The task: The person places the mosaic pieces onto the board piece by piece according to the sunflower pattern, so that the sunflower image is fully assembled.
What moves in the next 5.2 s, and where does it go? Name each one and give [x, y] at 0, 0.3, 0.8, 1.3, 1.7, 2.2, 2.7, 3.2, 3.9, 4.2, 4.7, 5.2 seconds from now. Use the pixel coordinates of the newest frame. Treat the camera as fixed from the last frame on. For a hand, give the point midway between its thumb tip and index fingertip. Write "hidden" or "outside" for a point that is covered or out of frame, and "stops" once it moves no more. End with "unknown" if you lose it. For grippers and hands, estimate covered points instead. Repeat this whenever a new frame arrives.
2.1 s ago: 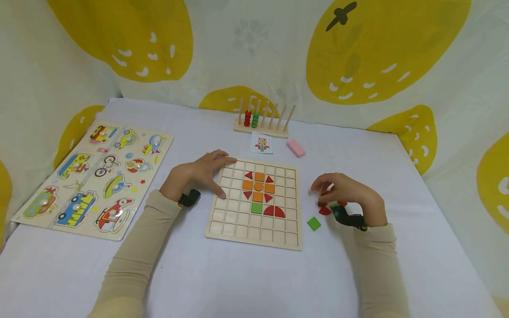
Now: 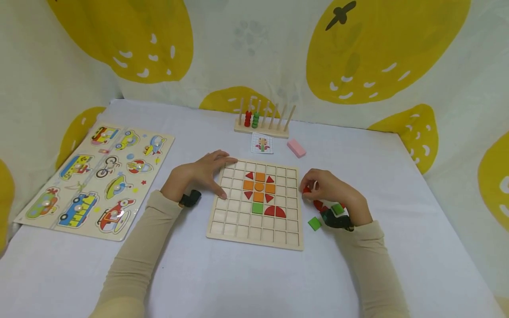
red quarter-circle mosaic piece: [307, 189] [296, 191] [268, 197] [248, 205] [245, 207] stops
red quarter-circle mosaic piece: [317, 204] [317, 204] [317, 204] [317, 204] [317, 204] [317, 204] [317, 204] [317, 204] [317, 204] [318, 203] [312, 198] [309, 196]
right hand: [308, 194] [296, 196] [269, 204] [249, 212] [251, 212] [248, 212] [259, 207] [286, 201] [316, 205] [320, 206] [315, 201] [313, 198]

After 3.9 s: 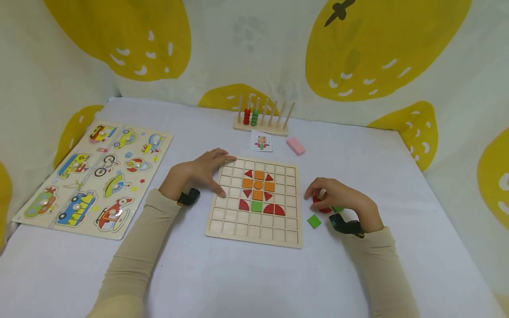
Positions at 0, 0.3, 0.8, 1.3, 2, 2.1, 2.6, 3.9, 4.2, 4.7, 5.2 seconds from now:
red quarter-circle mosaic piece: [317, 201] [317, 201] [311, 196] [308, 194] [289, 198] [284, 198] [262, 198] [233, 201] stops
right hand: [316, 203] [320, 204] [314, 199] [313, 196] [293, 203] [288, 203] [264, 205] [236, 207] [236, 207] [238, 205] [262, 204]

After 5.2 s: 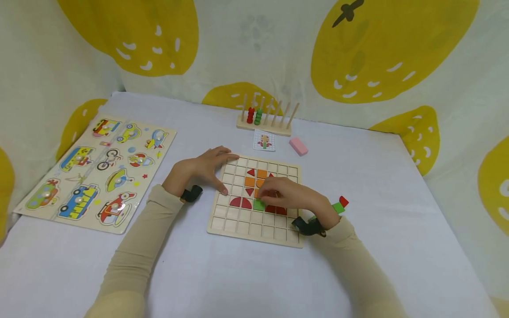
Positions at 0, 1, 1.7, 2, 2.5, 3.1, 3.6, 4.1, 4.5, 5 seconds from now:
red quarter-circle mosaic piece: [344, 201] [344, 201] [344, 201] [343, 201] [331, 195] [323, 190] stops
green square mosaic piece: [338, 208] [338, 208] [339, 208] [336, 204] [322, 197] [311, 191] [309, 191] [293, 199] [277, 211] [263, 218]
right hand: [264, 203] [319, 204] [340, 209] [338, 206] [324, 200] [315, 193] [312, 194] [296, 203] [279, 218] [267, 225]

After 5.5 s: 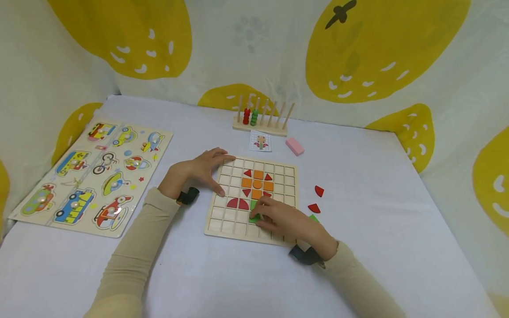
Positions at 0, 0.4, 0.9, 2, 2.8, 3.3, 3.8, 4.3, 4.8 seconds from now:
red quarter-circle mosaic piece: [319, 191] [319, 191] [319, 191] [320, 189] [317, 190] [314, 191] [303, 196] [278, 214] [271, 220]
right hand: [258, 225] [260, 226] [276, 213] [319, 193] [321, 193] [318, 194] [306, 200] [280, 221] [274, 227]

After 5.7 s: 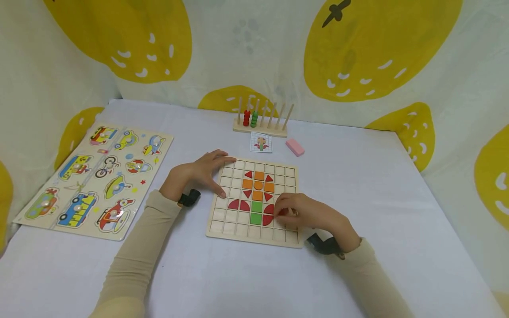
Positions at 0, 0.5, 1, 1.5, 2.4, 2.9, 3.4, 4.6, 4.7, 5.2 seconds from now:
red quarter-circle mosaic piece: [315, 208] [315, 207] [315, 207] [310, 201] [307, 201] [290, 206] [265, 213] [244, 216] stops
right hand: [282, 222] [302, 210] [318, 211] [313, 203] [311, 204] [292, 211] [265, 218] [246, 221] [246, 220] [252, 221]

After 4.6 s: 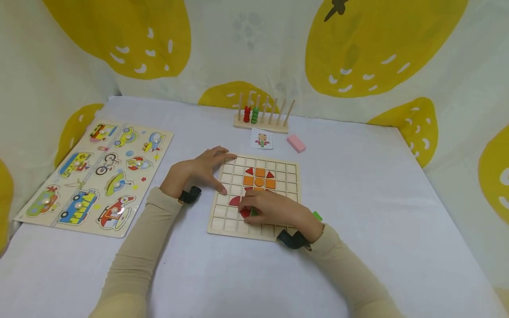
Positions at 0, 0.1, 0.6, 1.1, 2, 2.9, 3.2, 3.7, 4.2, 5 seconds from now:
green square mosaic piece: [317, 216] [317, 216] hidden hidden [316, 219] [310, 209] [309, 207] [309, 208] [302, 210] [265, 226]
right hand: [247, 218] [247, 218] [253, 218] [274, 217] [312, 217] [315, 212] [314, 210] [314, 211] [305, 214] [266, 231]

